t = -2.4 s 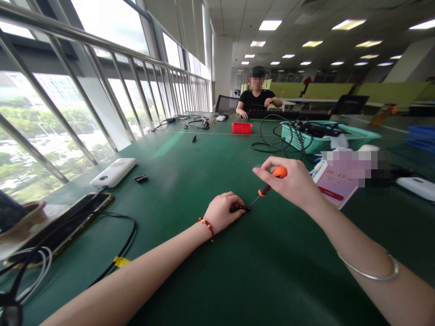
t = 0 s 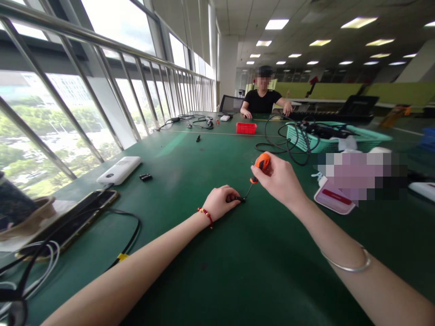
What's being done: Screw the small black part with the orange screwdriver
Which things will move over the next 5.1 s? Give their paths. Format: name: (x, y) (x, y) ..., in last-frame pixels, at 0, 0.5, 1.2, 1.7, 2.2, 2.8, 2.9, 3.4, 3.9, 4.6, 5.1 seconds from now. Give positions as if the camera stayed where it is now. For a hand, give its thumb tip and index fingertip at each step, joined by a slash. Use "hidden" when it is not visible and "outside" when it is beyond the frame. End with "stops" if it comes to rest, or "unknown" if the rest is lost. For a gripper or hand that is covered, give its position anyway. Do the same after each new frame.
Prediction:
orange and black screwdriver: (256, 176) (248, 178) (250, 178) (245, 170) (246, 171) (249, 177) (250, 176) (247, 177) stops
right hand: (251, 168)/(258, 170) (245, 173)/(251, 174) (247, 172)/(253, 173) (239, 170)/(242, 161) (236, 171)/(244, 159) (236, 164)/(248, 161) (240, 163)/(248, 164) (240, 166)/(245, 165) (234, 170)/(241, 165) (234, 167)/(244, 171) (237, 172)/(239, 172)

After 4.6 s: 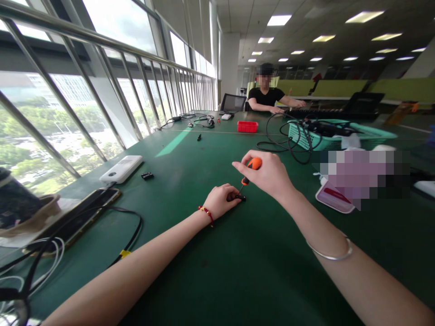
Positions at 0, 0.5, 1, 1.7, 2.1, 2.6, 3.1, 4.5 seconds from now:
orange and black screwdriver: (249, 176) (246, 174) (265, 169) (247, 188) (248, 185) (249, 187) stops
right hand: (235, 165)/(244, 169) (238, 170)/(239, 170) (260, 171)/(258, 168) (245, 199)/(244, 197) stops

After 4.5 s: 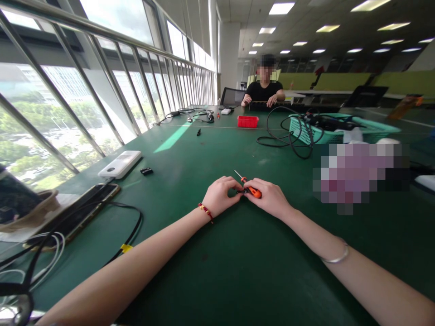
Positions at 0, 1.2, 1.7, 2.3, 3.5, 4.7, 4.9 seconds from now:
small black part: (241, 191) (240, 195) (201, 190) (160, 190) (160, 189) (160, 189) (171, 192)
left hand: (240, 194)/(242, 193) (241, 198)/(242, 197) (202, 193)/(203, 193) (160, 189)/(155, 190) (163, 189)/(156, 191) (163, 191)/(156, 192) (175, 195)/(171, 194)

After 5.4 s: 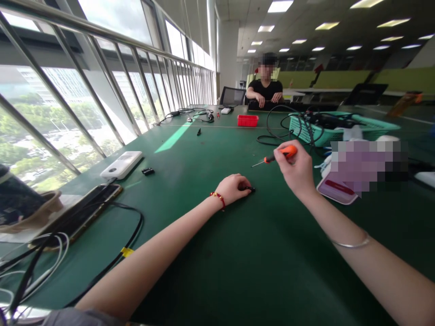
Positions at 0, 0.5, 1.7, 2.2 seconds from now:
orange and black screwdriver: (275, 158) (269, 161) (269, 166) (269, 166)
right hand: (274, 151)/(277, 154) (266, 147)/(274, 156) (264, 148)/(269, 157) (262, 150)/(266, 157)

